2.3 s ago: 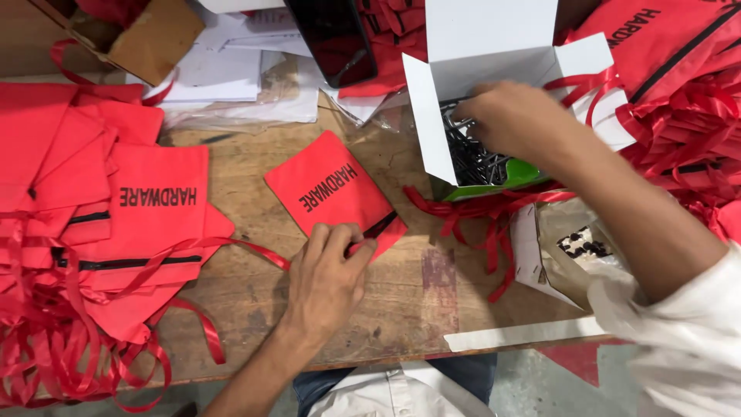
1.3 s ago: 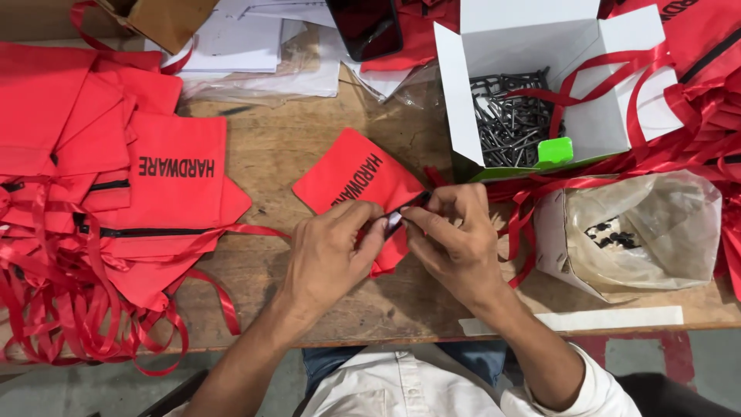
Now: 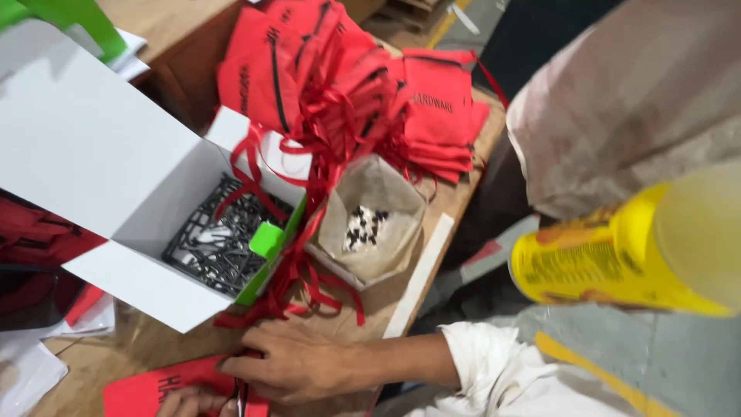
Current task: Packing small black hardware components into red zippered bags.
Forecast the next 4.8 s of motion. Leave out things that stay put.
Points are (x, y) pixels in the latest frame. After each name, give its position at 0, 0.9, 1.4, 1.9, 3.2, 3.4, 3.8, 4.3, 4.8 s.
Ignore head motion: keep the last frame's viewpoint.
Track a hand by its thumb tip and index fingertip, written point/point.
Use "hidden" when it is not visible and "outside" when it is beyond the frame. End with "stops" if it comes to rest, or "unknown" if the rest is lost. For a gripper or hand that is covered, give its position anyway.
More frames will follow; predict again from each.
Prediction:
red zippered HARDWARE pouch: (179, 392) (176, 400) (178, 382) (138, 389) (121, 400) outside outside (98, 408) outside
plastic bottle with yellow label and cap: (631, 255) (513, 293) (474, 271) (472, 256) hidden hidden hidden hidden hidden
right hand: (262, 391)/(228, 373) (509, 290)/(551, 237) (467, 271)/(510, 255) (463, 256)/(499, 241) (450, 202)/(436, 201) (444, 206)/(441, 198) (418, 226)/(447, 196) (423, 250)/(433, 228) (417, 256)/(421, 244)

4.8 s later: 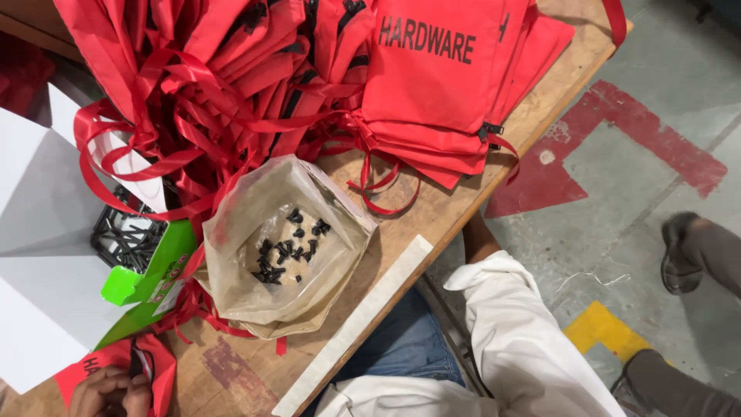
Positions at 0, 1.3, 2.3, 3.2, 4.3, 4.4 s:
red zippered HARDWARE pouch: (113, 373) (146, 370) outside (176, 397) (168, 404) (168, 404)
left hand: (139, 376)/(128, 393) (132, 399)/(125, 402) outside outside outside outside
right hand: (451, 186)/(459, 170) (529, 260)/(533, 248) outside (281, 345)/(253, 321) (301, 259)/(286, 242) (277, 260)/(275, 245)

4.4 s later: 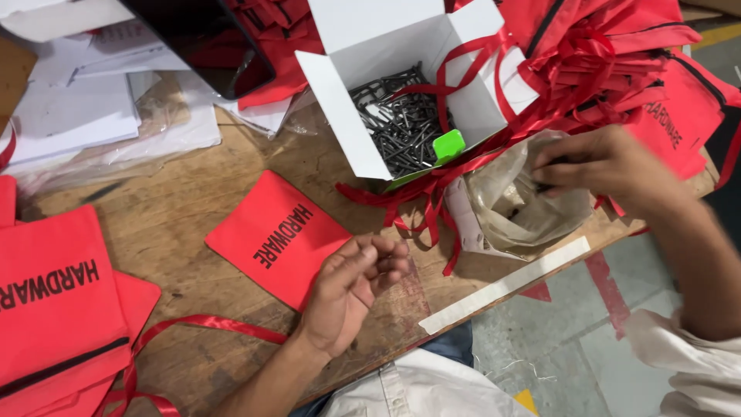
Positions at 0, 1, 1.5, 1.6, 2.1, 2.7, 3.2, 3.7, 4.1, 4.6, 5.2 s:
bunch of small black screws: (544, 183) (365, 244) (365, 240) (365, 239) (359, 245) (356, 243) (355, 243) (361, 241) (367, 239) (357, 244) (358, 242)
left hand: (370, 251)/(392, 247) (331, 223)/(369, 202) (338, 221)/(371, 203) (332, 221)/(371, 206) (319, 218)/(369, 202) (317, 221)/(363, 211) (319, 221)/(364, 209) (322, 223)/(374, 206) (319, 221)/(375, 203) (312, 223)/(370, 204) (309, 223)/(370, 204)
right hand: (546, 181)/(535, 172) (398, 217)/(383, 203) (407, 206)/(391, 198) (404, 206)/(388, 197) (384, 229)/(367, 222) (382, 210)/(368, 201) (384, 207)/(369, 200) (557, 161)/(550, 154) (503, 209)/(489, 192) (405, 245)/(377, 225) (395, 275)/(362, 253)

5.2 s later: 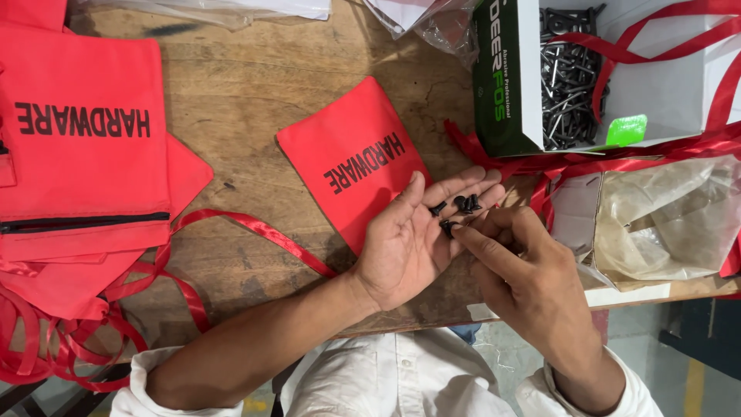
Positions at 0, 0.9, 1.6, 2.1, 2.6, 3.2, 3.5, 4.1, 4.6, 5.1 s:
red zippered HARDWARE pouch: (357, 166) (357, 166) (357, 166) (357, 166) (350, 188) (344, 183) (348, 178) (358, 184) (373, 193) (364, 163)
bunch of small black screws: (456, 213) (457, 217) (492, 277) (480, 277) (473, 271) (468, 272) (473, 271) (471, 294) (450, 287) hidden
left hand: (410, 172)/(483, 174) (411, 176)/(484, 176) (489, 306)/(531, 237) (404, 266)/(398, 238) (385, 264)/(380, 253) (387, 267)/(386, 251) (395, 275)/(393, 251) (387, 272)/(387, 259) (402, 268)/(396, 259) (378, 213)/(375, 215)
right hand: (480, 262)/(458, 227) (529, 246)/(536, 216) (517, 244)/(481, 225) (579, 261)/(479, 233) (530, 240)/(462, 220) (553, 240)/(449, 220) (549, 244)/(456, 229) (534, 266)/(454, 253) (509, 250)/(463, 274) (563, 199)/(402, 179)

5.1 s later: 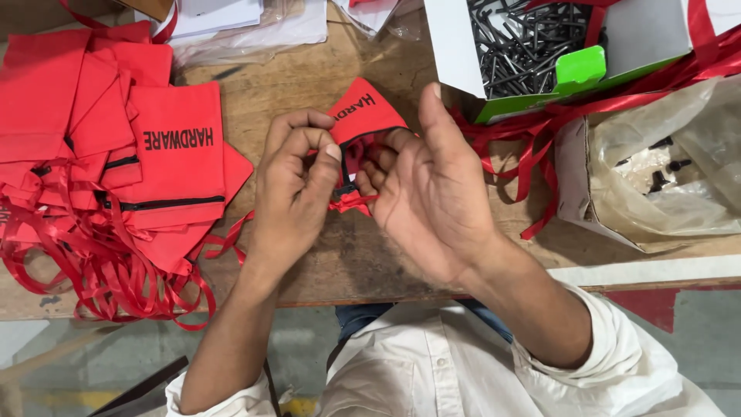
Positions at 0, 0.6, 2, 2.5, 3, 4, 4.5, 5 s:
red zippered HARDWARE pouch: (361, 137) (356, 172) (350, 167) (372, 192) (494, 175) outside stops
red zippered HARDWARE pouch: (37, 95) (37, 95) (37, 95) (37, 95) (37, 95) (37, 95) (37, 95) outside
left hand: (334, 148)/(335, 153) (359, 252)/(363, 230) (378, 244)/(379, 233) (379, 297)/(389, 282) (435, 289)/(440, 283) (434, 237)/(427, 165) (157, 144)/(119, 108) outside
right hand: (443, 91)/(345, 117) (417, 248)/(386, 225) (426, 214)/(417, 196) (420, 237)/(406, 181) unknown

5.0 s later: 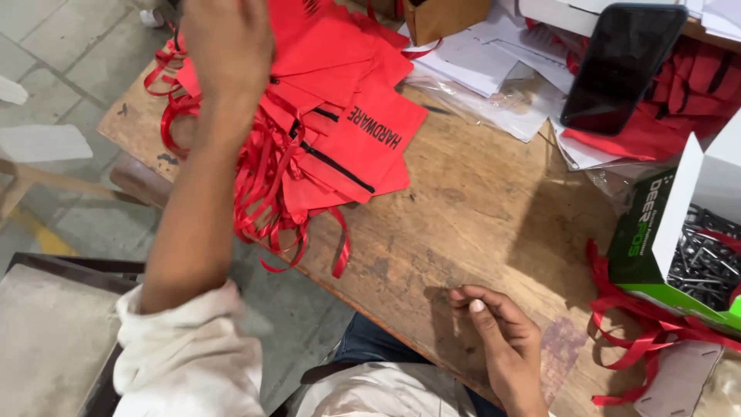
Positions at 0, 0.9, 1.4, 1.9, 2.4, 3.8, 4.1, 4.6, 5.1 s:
red zippered HARDWARE pouch: (284, 17) (558, 259) (566, 250) (580, 247) (589, 255) (614, 260) (615, 258) (572, 242) (562, 234)
black hex key: hidden hidden (700, 219) (676, 347) hidden hidden hidden hidden hidden
left hand: outside/(248, 5) (490, 309)/(492, 285) (542, 298)/(543, 286) (559, 287)/(554, 280) (569, 281)/(570, 269) (599, 347)/(607, 335) (597, 346)/(608, 337) (553, 319)/(565, 311) (528, 285)/(531, 279)
right hand: (477, 305)/(465, 287) outside (706, 239)/(714, 226) (697, 370)/(713, 356) (565, 306)/(597, 291) outside outside (712, 379)/(712, 358) outside

